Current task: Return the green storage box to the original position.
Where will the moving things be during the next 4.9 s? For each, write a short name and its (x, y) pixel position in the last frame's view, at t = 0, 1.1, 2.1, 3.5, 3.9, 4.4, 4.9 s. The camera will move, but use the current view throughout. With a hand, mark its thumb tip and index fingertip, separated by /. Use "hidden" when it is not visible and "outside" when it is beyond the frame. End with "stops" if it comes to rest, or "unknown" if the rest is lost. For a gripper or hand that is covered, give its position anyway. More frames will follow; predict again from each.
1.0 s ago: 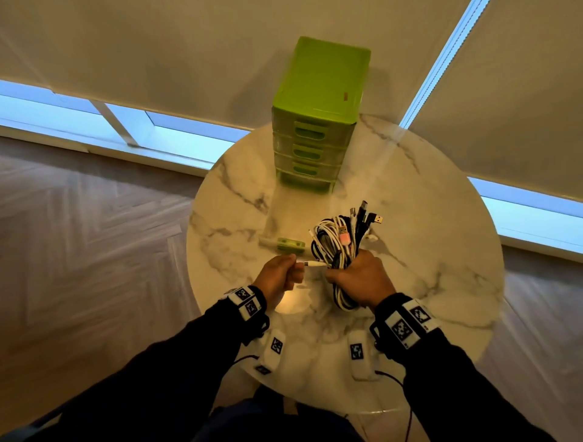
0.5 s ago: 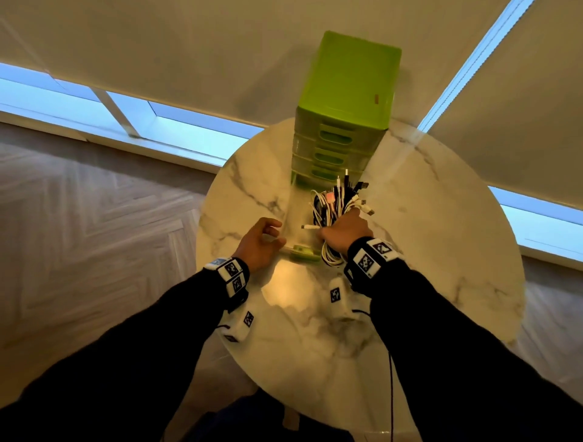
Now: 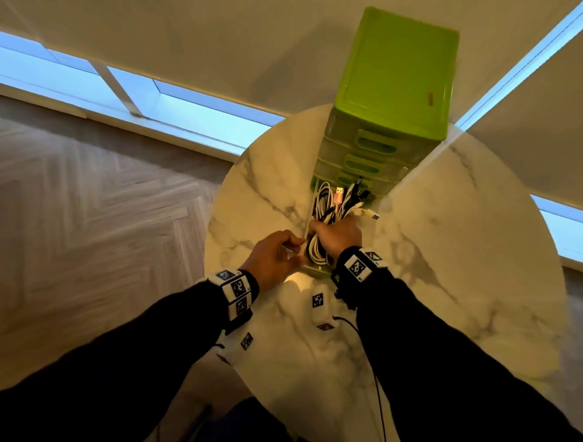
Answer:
bundle of black and white cables: (332, 219) (336, 228) (335, 234) (331, 234) (333, 228) (335, 223) (339, 211)
translucent drawer with green handle: (326, 237) (326, 237) (326, 237) (326, 237) (326, 237) (333, 232) (337, 220)
left hand: (303, 258)/(300, 246) (348, 215)/(356, 202) (350, 217)/(354, 201) (337, 220)/(354, 203) (327, 211)/(335, 197) (333, 193)/(319, 154) (330, 184)/(318, 155)
right hand: (309, 222)/(331, 224) (321, 237)/(362, 207) (349, 225)/(361, 203) (310, 268)/(340, 221) (326, 283)/(336, 221) (327, 272)/(338, 214) (336, 250)/(347, 214)

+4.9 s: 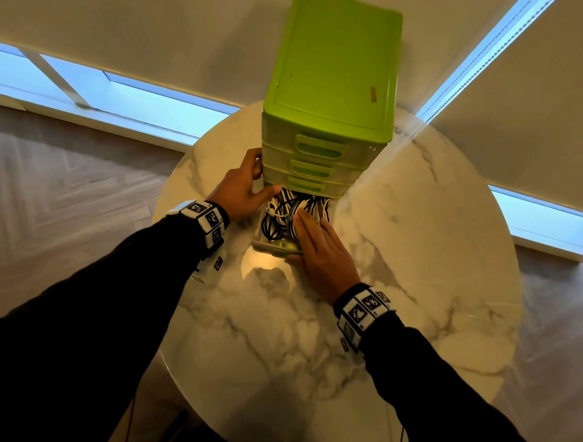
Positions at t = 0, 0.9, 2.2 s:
bundle of black and white cables: (291, 214) (290, 201) (301, 192)
translucent drawer with green handle: (290, 224) (293, 210) (299, 199)
left hand: (280, 186)/(266, 153) (291, 182)/(270, 151) (283, 205)/(269, 148)
right hand: (289, 257)/(298, 219) (308, 237)/(302, 199) (318, 213)/(340, 180)

